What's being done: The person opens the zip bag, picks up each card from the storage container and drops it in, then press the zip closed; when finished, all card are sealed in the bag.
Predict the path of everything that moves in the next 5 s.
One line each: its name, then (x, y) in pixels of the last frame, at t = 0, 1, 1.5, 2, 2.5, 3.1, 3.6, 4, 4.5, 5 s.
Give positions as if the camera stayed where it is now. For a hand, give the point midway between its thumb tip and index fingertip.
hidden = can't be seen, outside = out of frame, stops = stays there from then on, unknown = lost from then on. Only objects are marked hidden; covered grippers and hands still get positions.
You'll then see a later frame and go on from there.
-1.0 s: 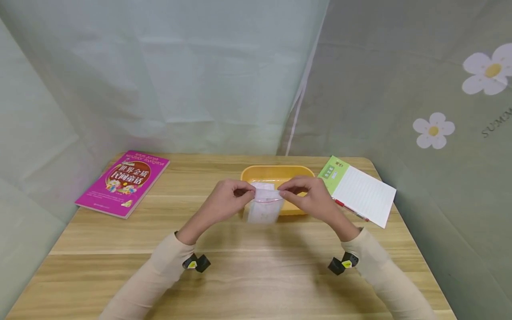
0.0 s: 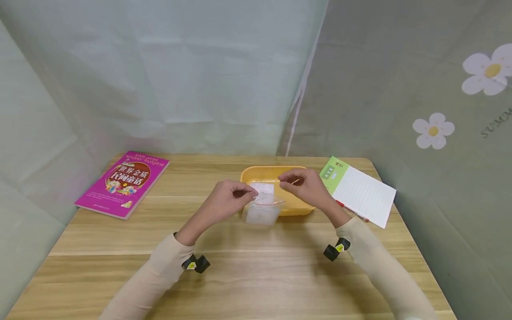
white card with small drawing: (264, 189) (264, 189) (264, 189) (264, 189) (265, 189) (269, 188) (272, 185) (274, 180) (276, 174) (277, 172)
right hand: (270, 183) (264, 186) (263, 188) (263, 191) (264, 189) (269, 183) (272, 177) (276, 171) (281, 164) (287, 164)

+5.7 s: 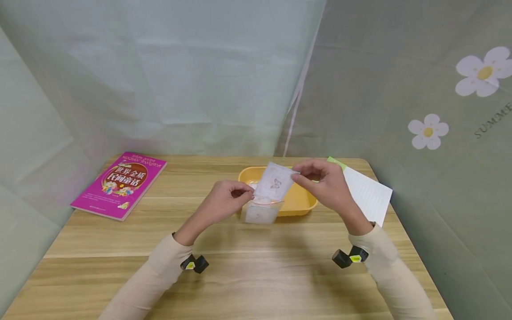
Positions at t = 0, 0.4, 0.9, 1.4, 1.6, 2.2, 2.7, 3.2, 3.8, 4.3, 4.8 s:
white card with small drawing: (274, 182) (271, 189) (268, 194) (264, 204) (263, 206) hidden hidden hidden hidden hidden hidden
right hand: (286, 175) (280, 180) (274, 187) (270, 197) (269, 198) (271, 189) (267, 182) (264, 184) (260, 187) stops

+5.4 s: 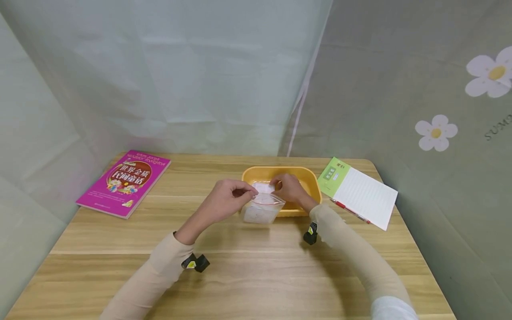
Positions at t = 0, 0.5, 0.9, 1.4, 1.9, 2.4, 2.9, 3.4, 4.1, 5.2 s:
white card with small drawing: (264, 189) (265, 189) (267, 189) (271, 187) (274, 181) (279, 175) (279, 178) (277, 186) (270, 198) hidden
right hand: (262, 191) (264, 187) (266, 183) (271, 178) (277, 171) (285, 166) (288, 172) (287, 179) (277, 192) (270, 199)

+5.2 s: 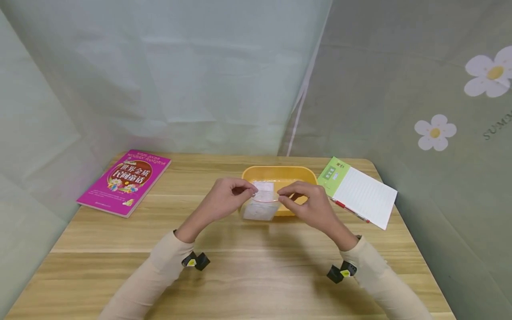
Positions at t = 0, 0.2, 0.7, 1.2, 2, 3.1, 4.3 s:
right hand: (270, 198) (272, 194) (275, 180) (269, 181) (264, 184) stops

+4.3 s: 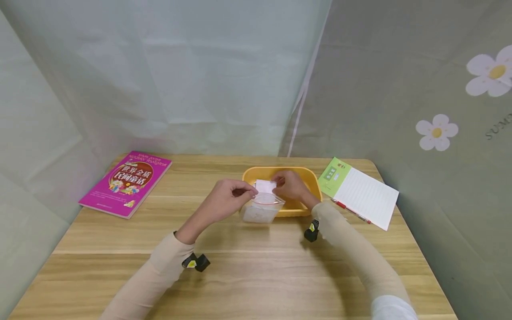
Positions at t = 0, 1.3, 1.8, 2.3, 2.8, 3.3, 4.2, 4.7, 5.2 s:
white card with small drawing: (265, 188) (271, 185) (274, 181) (277, 176) (278, 177) (278, 183) (270, 197) (266, 202) (264, 204)
right hand: (264, 188) (273, 178) (278, 172) (283, 168) (288, 170) (289, 177) (279, 190) (274, 196) (270, 198)

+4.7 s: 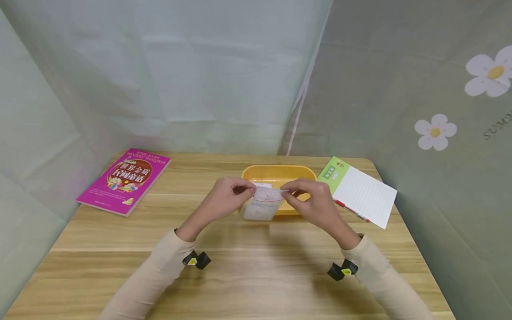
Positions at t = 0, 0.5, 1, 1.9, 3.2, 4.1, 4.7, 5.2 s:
right hand: (273, 194) (270, 197) (272, 189) (266, 180) (260, 188) stops

